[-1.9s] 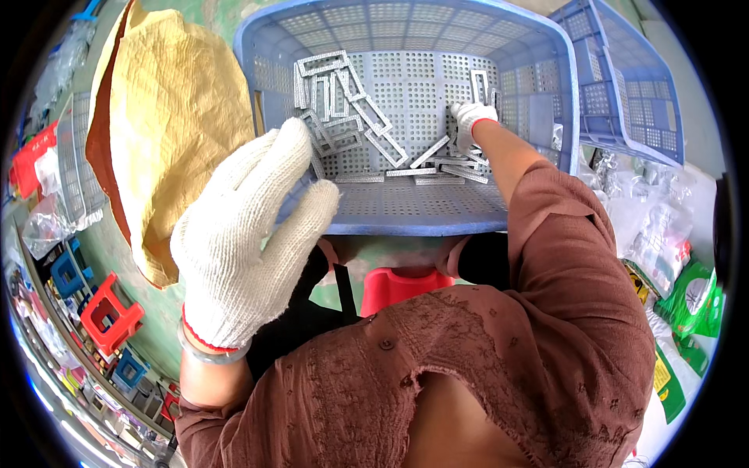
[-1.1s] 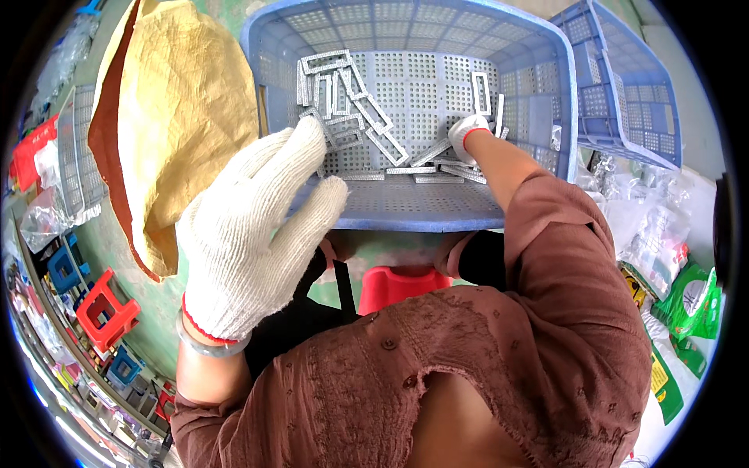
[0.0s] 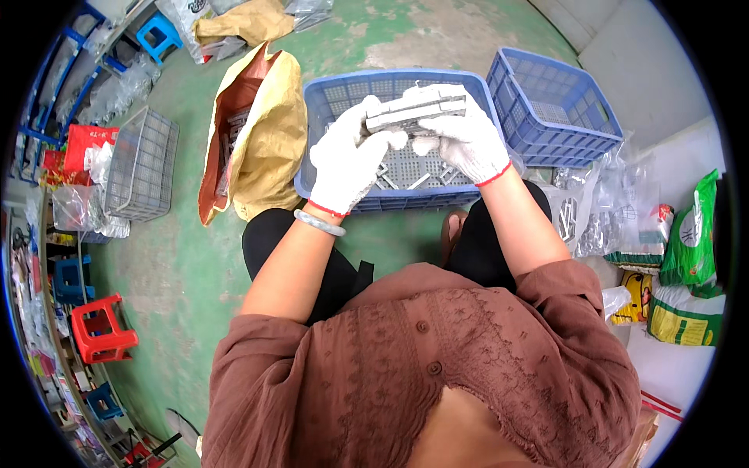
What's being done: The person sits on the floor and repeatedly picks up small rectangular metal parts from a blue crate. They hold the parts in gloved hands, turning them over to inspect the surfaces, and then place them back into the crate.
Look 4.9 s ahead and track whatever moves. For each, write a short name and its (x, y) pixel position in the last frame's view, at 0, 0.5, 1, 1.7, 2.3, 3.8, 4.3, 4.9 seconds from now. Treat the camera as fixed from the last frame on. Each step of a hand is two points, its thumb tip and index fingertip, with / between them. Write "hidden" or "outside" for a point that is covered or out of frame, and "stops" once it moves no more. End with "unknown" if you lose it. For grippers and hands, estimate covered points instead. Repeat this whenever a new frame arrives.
rectangular silver metal frame: (415, 115) (408, 125) (399, 118) (402, 113) (409, 116) (413, 128) stops
rectangular silver metal frame: (415, 102) (405, 114) (395, 105) (417, 97) (430, 98) (430, 103) (441, 98) (444, 97)
rectangular silver metal frame: (411, 142) (401, 150) (392, 141) (415, 140) (420, 140) hidden hidden hidden
left hand: (391, 134)/(385, 105) (368, 143)/(364, 107) (360, 130)/(353, 101) (366, 124)/(362, 97) (373, 130)/(372, 104) (395, 146)/(391, 114) (405, 153)/(391, 104) (406, 155)/(390, 99)
right hand: (430, 120)/(417, 96) (422, 132)/(408, 110) (418, 128)/(403, 107) (458, 104)/(439, 94) (459, 102)/(441, 96) (447, 106)/(440, 102) (449, 109)/(443, 98) (452, 109)/(446, 95)

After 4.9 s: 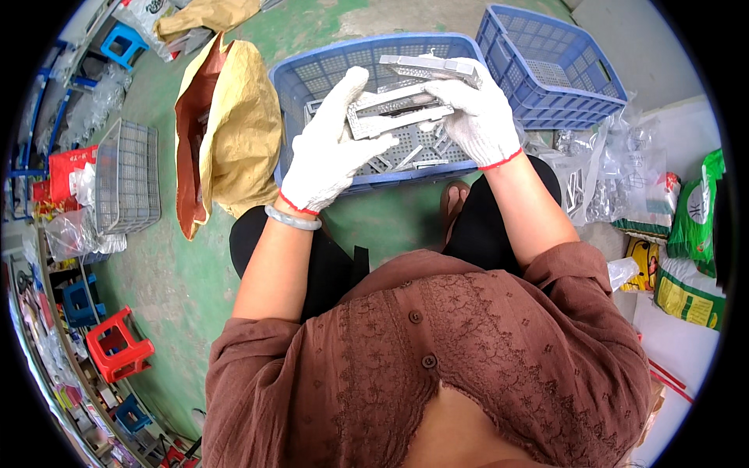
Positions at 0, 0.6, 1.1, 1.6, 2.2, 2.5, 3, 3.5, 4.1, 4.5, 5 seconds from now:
rectangular silver metal frame: (400, 112) (398, 105) (397, 116) (395, 112) (225, 49) (193, 84) hidden hidden hidden hidden hidden
rectangular silver metal frame: (428, 69) (416, 79) (410, 85) (412, 84) (427, 81) (419, 79) (406, 65) (394, 90) (381, 90) (384, 89) (391, 93)
rectangular silver metal frame: hidden (409, 127) (403, 144) (407, 143) (419, 116) (415, 114) (410, 120) (403, 134) (412, 135) (419, 132) (425, 131)
left hand: (389, 144)/(363, 78) (371, 117)/(371, 97) (347, 102)/(366, 102) (323, 81)/(382, 123) (186, 82)/(212, 69) (160, 90)/(183, 85) (378, 106)/(378, 96) (357, 109)/(359, 82) (346, 106)/(347, 77) (348, 108)/(349, 83) (359, 105)/(345, 75)
right hand: (440, 83)/(431, 67) (442, 76)/(427, 74) (432, 82)/(418, 81) (437, 76)/(422, 79) (444, 66)/(435, 69) (438, 64)/(428, 67) (450, 62)/(420, 65) (414, 89)/(395, 77) (416, 103)/(403, 75) (419, 90)/(405, 75) (419, 106)/(410, 71)

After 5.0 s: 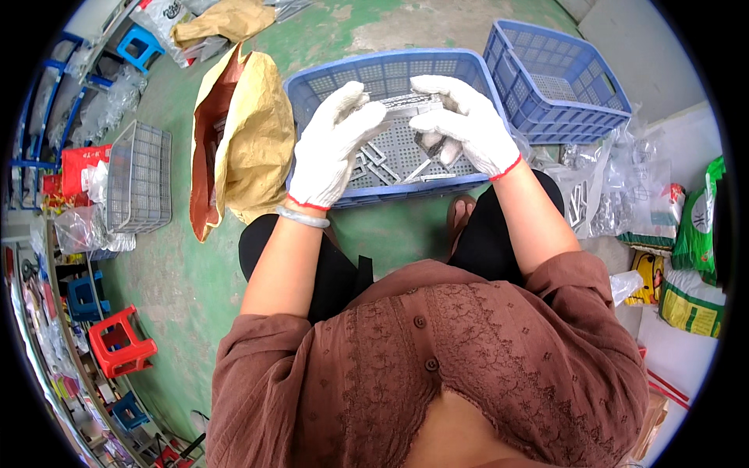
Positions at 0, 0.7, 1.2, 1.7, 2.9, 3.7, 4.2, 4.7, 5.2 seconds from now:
rectangular silver metal frame: (399, 108) (388, 113) (214, 96) hidden hidden hidden hidden hidden hidden
rectangular silver metal frame: (431, 144) (422, 147) (429, 144) (414, 119) (401, 113) (402, 114) (404, 116) (406, 119) (563, 100)
left hand: (369, 118)/(356, 89) (360, 129)/(335, 76) (221, 105)/(208, 99) (396, 126)/(392, 118) (379, 133)/(372, 102) (376, 131)/(366, 88) (370, 138)/(367, 88) (371, 138)/(367, 89) (383, 133)/(370, 106)
right hand: (425, 120)/(417, 86) (423, 130)/(418, 70) (421, 121)/(418, 78) (448, 86)/(435, 56) (440, 109)/(426, 63) (437, 121)/(434, 54) (438, 124)/(430, 57) (432, 121)/(418, 87) (584, 117)/(580, 103)

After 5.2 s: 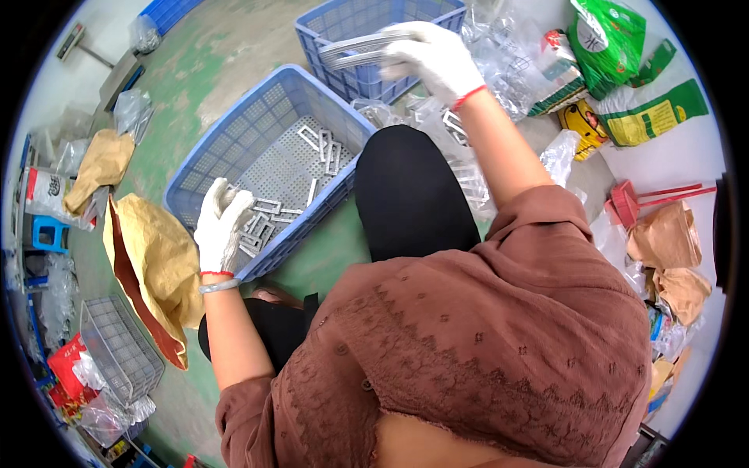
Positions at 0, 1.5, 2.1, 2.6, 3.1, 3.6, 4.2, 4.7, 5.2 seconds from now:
left hand: (243, 197)/(225, 180) (248, 228)/(230, 212) (242, 235)/(223, 217) (241, 241)/(221, 222) (241, 242)/(223, 223) (244, 244)/(225, 224) (244, 249)/(224, 225) stops
right hand: (391, 49)/(383, 39) (324, 139)/(319, 137) (328, 155)/(320, 152) (331, 153)/(326, 148) (329, 149)/(322, 147) (333, 150)/(329, 148) (334, 147)/(328, 143) (343, 148)/(337, 144) (343, 147)/(340, 143)

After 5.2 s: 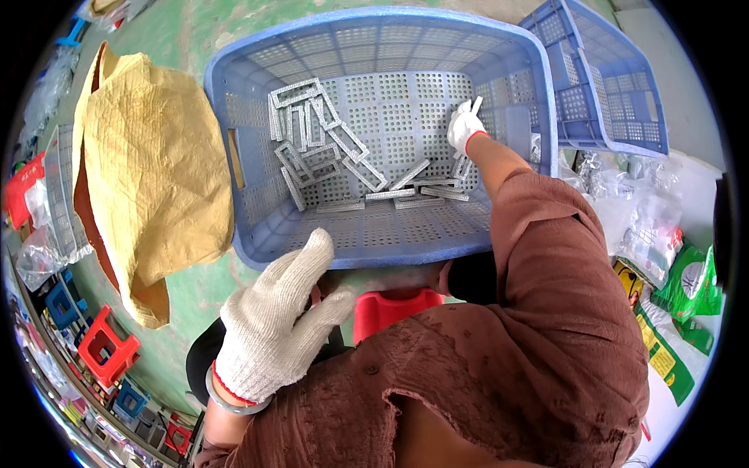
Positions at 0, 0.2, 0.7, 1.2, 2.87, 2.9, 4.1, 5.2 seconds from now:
rectangular silver metal frame: (472, 117) (470, 117) (392, 119) (371, 233) (395, 222) (398, 220) (403, 220) (415, 254)
rectangular silver metal frame: hidden hidden (416, 107) (378, 180) (470, 162) (471, 162) (478, 163) (482, 174)
rectangular silver metal frame: hidden hidden (459, 135) (458, 242) (449, 259) (449, 258) (445, 259) (447, 273)
left hand: (340, 308)/(322, 244) (338, 309)/(321, 245) (328, 250)/(294, 200) (322, 257)/(359, 220) (386, 309)/(385, 227) (385, 308)/(385, 226) (379, 274)/(337, 184) (354, 297)/(317, 218)
right hand: (466, 134)/(465, 125) (466, 136)/(464, 128) (426, 139)/(418, 129) (396, 222)/(397, 206) (477, 176)/(441, 162) (476, 177)/(442, 163) (468, 178)/(442, 172) (480, 193)/(445, 177)

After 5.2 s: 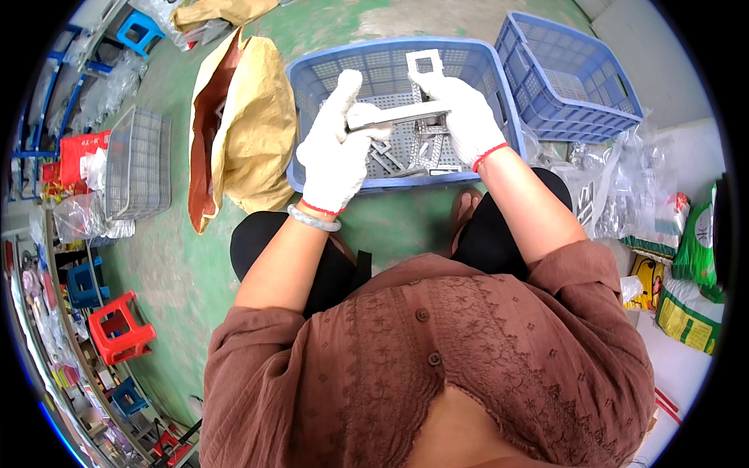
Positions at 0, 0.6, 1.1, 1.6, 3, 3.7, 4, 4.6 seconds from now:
rectangular silver metal frame: (426, 75) (428, 72) (430, 69) (420, 80) (384, 107) (378, 92) (378, 95) (381, 96)
left hand: (367, 134)/(352, 79) (362, 138)/(348, 78) (366, 137)/(342, 79) (368, 132)/(341, 78) (382, 112)/(388, 103) (347, 102)/(348, 76) (352, 102)/(354, 78) (354, 106)/(359, 85)
right hand: (422, 76)/(414, 87) (429, 78)/(412, 80) (432, 89)/(414, 75) (420, 86)/(409, 94) (393, 129)/(393, 125) (427, 81)/(404, 76) (429, 82)/(407, 78) (430, 83)/(411, 81)

